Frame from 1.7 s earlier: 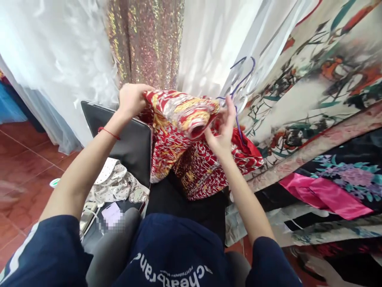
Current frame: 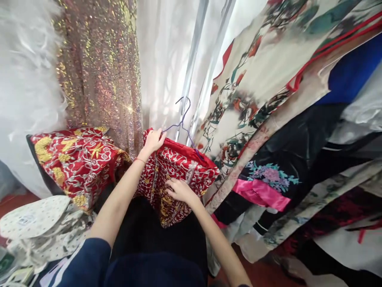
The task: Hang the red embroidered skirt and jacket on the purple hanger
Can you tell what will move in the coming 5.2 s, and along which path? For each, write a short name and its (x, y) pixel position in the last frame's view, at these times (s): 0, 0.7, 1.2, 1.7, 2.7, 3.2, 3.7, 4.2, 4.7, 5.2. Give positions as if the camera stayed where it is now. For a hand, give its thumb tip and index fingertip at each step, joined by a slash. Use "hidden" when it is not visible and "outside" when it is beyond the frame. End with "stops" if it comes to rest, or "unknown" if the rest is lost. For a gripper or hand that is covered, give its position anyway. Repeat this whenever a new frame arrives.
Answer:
red embroidered skirt: (176, 174) (178, 176) (177, 180) (176, 179) (180, 180) (179, 179) (176, 182) (179, 180) stops
left hand: (166, 133)/(164, 135) (161, 143)/(161, 147) (163, 145)/(160, 147) (157, 153)/(160, 144) (157, 154)/(160, 145) (148, 154)/(160, 144) (149, 154)/(159, 144) (159, 145)/(158, 149) (164, 147)/(156, 154) (164, 146)/(157, 152)
right hand: (166, 190)/(165, 185) (168, 170)/(165, 177) (215, 182)/(211, 188) (203, 172)/(202, 173) (159, 163)/(162, 165) (165, 163)/(166, 163) (216, 164)/(213, 167) (170, 164)/(169, 166) (157, 158)/(157, 160) (157, 168)/(156, 176)

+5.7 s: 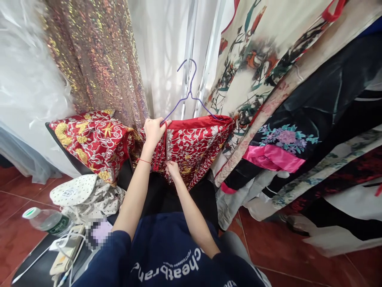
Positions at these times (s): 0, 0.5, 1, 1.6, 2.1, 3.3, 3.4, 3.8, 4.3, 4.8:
red embroidered skirt: (190, 150) (184, 151) (184, 141) (188, 140) (187, 138) (192, 145) (193, 145) (192, 160) (192, 176) (177, 166)
left hand: (168, 119)/(163, 127) (163, 125)/(161, 121) (160, 125)/(159, 117) (161, 134)/(163, 126) (157, 106)/(154, 106) (153, 120)/(154, 124) (153, 121)/(154, 124) (158, 140)/(158, 141) (191, 174)/(186, 156) (163, 145)/(168, 144)
right hand: (160, 159)/(162, 160) (214, 123)/(215, 122) (225, 127)/(221, 123) (219, 134)/(217, 129) (212, 134)/(209, 136) (226, 142)/(225, 139) (226, 142)/(225, 138) (224, 152)/(231, 158) (202, 166)/(208, 176) (189, 160)/(198, 167)

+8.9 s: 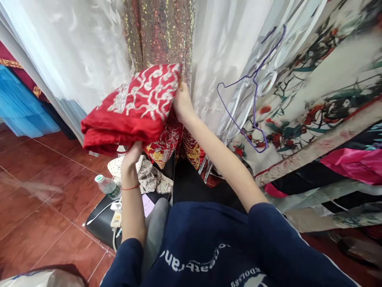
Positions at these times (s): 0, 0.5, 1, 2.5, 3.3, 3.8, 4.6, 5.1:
red embroidered skirt: (137, 110) (206, 106) (230, 145) (240, 146) (250, 131) (236, 136) (230, 141) (230, 139)
left hand: (145, 131)/(145, 131) (179, 95)/(177, 100) (212, 110)/(211, 117) (214, 110)/(211, 112) (217, 117)/(215, 120) (213, 117)/(209, 116) (200, 120)/(200, 122) (194, 109)/(195, 110)
right hand: (161, 73)/(158, 89) (248, 115)/(245, 111) (252, 153)/(249, 140) (289, 153)/(283, 156) (295, 103)/(284, 102) (268, 112)/(256, 110) (270, 111)/(268, 107) (270, 111)/(267, 108)

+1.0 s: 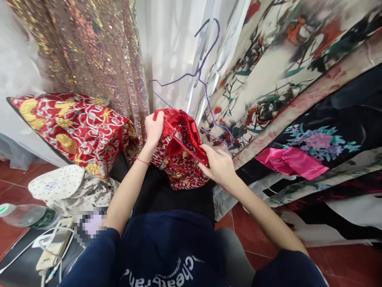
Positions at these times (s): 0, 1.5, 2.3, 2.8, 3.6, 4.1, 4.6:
red embroidered skirt: (180, 151) (192, 151) (197, 136) (187, 141) (184, 145) (184, 143) (185, 141)
left hand: (161, 113)/(160, 121) (167, 113)/(165, 115) (170, 120)/(168, 123) (165, 121)/(162, 119) (157, 123)/(157, 125) (148, 111)/(149, 112) (134, 90)/(133, 89)
right hand: (200, 160)/(197, 146) (233, 155)/(229, 157) (231, 109)/(223, 108) (212, 117)/(204, 114) (214, 115)/(214, 111) stops

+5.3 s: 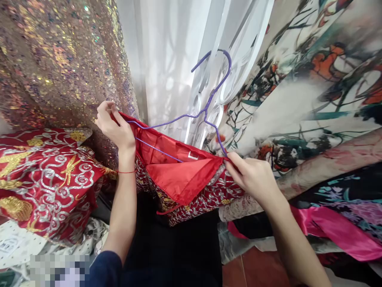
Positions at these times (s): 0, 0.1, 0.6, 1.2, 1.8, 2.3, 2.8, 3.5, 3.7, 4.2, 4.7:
red embroidered skirt: (182, 179) (186, 178) (189, 179) (187, 181) (191, 180) (193, 179) (192, 180) (193, 180) (190, 181) (190, 179) (190, 182)
left hand: (114, 109)/(116, 106) (121, 114)/(123, 111) (139, 136)/(129, 137) (136, 143)/(138, 152) (149, 159)/(142, 171) (146, 151)/(145, 162) (135, 144)/(137, 159) (151, 145)/(153, 162) (152, 145)/(152, 160) (158, 150)/(154, 158) (155, 147)/(152, 155)
right hand: (228, 160)/(228, 165) (233, 161)/(233, 163) (237, 161)/(237, 162) (238, 164)/(238, 165) (258, 159)/(248, 157) (237, 188)/(226, 176) (236, 162)/(228, 161) (200, 156)/(195, 150) (177, 145)/(173, 150) (162, 141)/(145, 142) (162, 140)/(154, 139)

